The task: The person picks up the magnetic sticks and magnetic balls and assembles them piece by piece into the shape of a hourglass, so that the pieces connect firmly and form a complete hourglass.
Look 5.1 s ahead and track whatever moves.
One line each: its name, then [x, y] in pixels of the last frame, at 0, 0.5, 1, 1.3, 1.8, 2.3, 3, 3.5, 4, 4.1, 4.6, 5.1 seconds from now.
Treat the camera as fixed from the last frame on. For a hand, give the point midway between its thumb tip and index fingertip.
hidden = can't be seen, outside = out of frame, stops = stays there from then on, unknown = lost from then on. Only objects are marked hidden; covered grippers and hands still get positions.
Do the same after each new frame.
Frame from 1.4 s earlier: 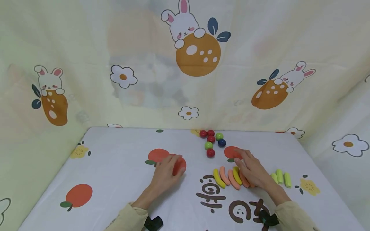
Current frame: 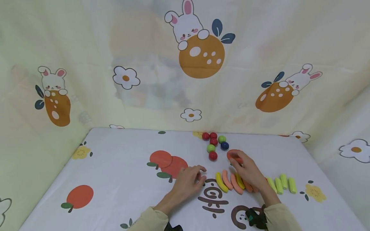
yellow curved magnetic stick: [220, 183] [220, 183] [220, 183] [221, 184] [219, 183] [218, 182] [209, 177] [191, 175] stops
left hand: [211, 173] [218, 174] [225, 172] [227, 174] [225, 174] [223, 173] [214, 165] [198, 164] stops
right hand: [233, 155] [226, 153] [224, 151] [223, 152] [223, 152] [223, 154] [225, 155] [224, 156] stops

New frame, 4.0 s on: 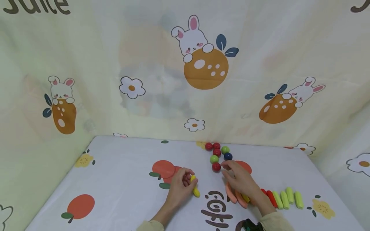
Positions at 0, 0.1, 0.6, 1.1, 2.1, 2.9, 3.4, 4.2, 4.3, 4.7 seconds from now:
red magnetic ball: [216, 167] [216, 167] [216, 167] [216, 167] [216, 167] [216, 166] [215, 169] [211, 173] stops
left hand: [202, 174] [201, 174] [201, 174] [201, 174] [202, 178] [201, 179] [201, 178] [198, 181] stops
right hand: [226, 167] [226, 167] [226, 167] [226, 167] [226, 165] [220, 165] [219, 168] [215, 171] stops

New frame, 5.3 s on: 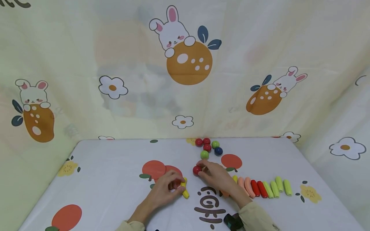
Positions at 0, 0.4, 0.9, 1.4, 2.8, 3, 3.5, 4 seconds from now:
red magnetic ball: [197, 170] [196, 171] [194, 172] [191, 174] [186, 176] stops
left hand: [191, 183] [190, 177] [190, 180] [190, 181] [193, 175] stops
right hand: [203, 168] [201, 169] [199, 170] [197, 172] [194, 174] [195, 173] [203, 169] [210, 171]

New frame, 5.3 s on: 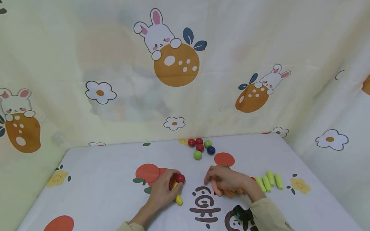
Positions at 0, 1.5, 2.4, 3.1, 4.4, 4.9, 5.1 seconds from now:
yellow curved magnetic stick: [176, 194] [177, 196] [178, 198] [177, 200] [182, 202] [185, 204] [186, 204]
red magnetic ball: [180, 179] [180, 180] [181, 181] [179, 183] [181, 184] [180, 187] [180, 187]
pink curved magnetic stick: [216, 187] [204, 183] [199, 180] [195, 178] [193, 179] stops
right hand: [216, 181] [208, 181] [204, 180] [200, 178] [198, 179] stops

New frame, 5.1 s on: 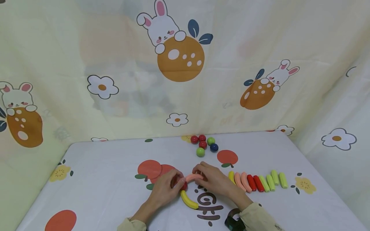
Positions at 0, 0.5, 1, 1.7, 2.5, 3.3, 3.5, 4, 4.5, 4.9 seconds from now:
red magnetic ball: [183, 185] [182, 187] [179, 192] [178, 195] stops
pink curved magnetic stick: [194, 177] [192, 178] [187, 180] stops
right hand: [199, 175] [198, 176] [194, 177] [192, 178] [198, 171] [209, 157] [210, 155] [210, 152] [205, 150] [205, 151]

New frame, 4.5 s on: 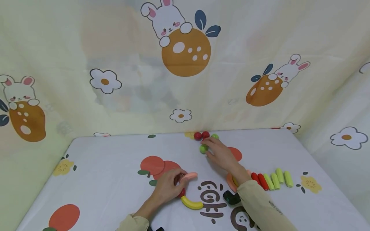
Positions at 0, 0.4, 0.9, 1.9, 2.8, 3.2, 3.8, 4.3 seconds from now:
green magnetic ball: [204, 149] [204, 149] [204, 150] [206, 157] [205, 162] [204, 166] [202, 169] [201, 170]
right hand: [209, 147] [208, 148] [208, 150] [209, 155] [209, 160] [208, 164] [206, 166] [206, 168]

